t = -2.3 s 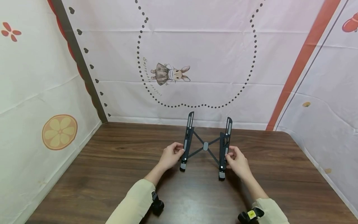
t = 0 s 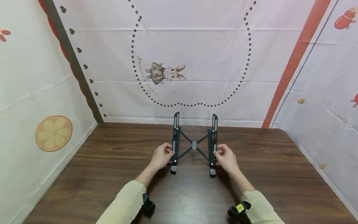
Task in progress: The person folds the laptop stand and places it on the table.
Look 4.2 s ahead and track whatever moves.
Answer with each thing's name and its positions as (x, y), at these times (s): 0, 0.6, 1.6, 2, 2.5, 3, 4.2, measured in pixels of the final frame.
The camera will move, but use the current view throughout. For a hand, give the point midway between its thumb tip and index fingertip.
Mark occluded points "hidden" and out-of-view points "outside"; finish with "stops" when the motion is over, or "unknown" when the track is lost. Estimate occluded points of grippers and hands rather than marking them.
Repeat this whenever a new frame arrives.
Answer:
black folding laptop stand: (194, 145) (191, 145) (185, 145) stops
left hand: (171, 151) (168, 152) (162, 151) (162, 152) (162, 152) (162, 152) (165, 152)
right hand: (213, 150) (209, 151) (204, 151) stops

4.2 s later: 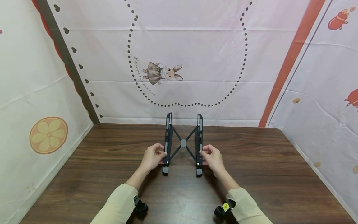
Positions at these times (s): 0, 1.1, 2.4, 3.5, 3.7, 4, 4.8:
left hand: (163, 152) (167, 152) (171, 153) (177, 154) (178, 154) (179, 154) (181, 154)
right hand: (199, 151) (194, 151) (191, 152) stops

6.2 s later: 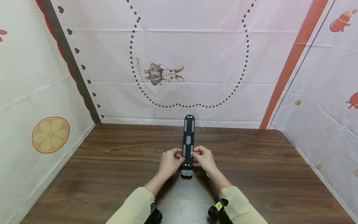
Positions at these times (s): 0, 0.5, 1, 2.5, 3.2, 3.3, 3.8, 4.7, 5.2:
left hand: (181, 155) (183, 164) (185, 168) (182, 168) (177, 167) (176, 167) (173, 166) (169, 162) (167, 159)
right hand: (190, 153) (190, 153) (190, 153) (190, 155) (188, 154) (188, 154) (193, 148) (205, 131) (206, 126)

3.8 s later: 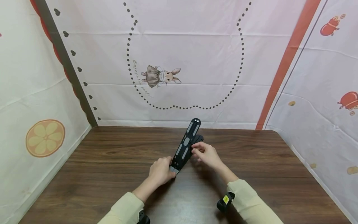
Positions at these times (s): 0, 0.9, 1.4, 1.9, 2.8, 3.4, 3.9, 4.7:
left hand: (171, 168) (167, 163) (165, 160) (163, 159) (163, 158) (161, 162) (161, 160) (158, 157)
right hand: (191, 149) (202, 132) (203, 127) (202, 129) stops

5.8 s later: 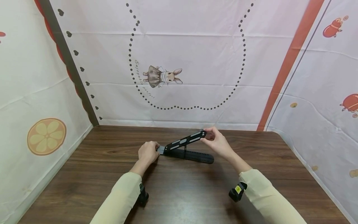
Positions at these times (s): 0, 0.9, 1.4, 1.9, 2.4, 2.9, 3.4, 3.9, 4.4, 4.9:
left hand: (156, 150) (159, 148) (167, 148) (168, 148) (167, 146) (167, 144) stops
right hand: (200, 135) (200, 136) (200, 136) (200, 136) (198, 135) (198, 135) (198, 134) (197, 144) (199, 153) (202, 159)

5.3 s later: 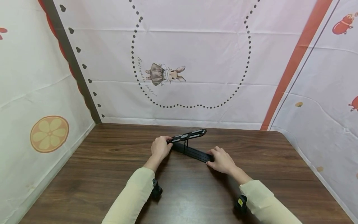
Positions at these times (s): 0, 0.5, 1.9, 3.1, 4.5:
right hand: (205, 159) (206, 161) (204, 171) (200, 179) (196, 176)

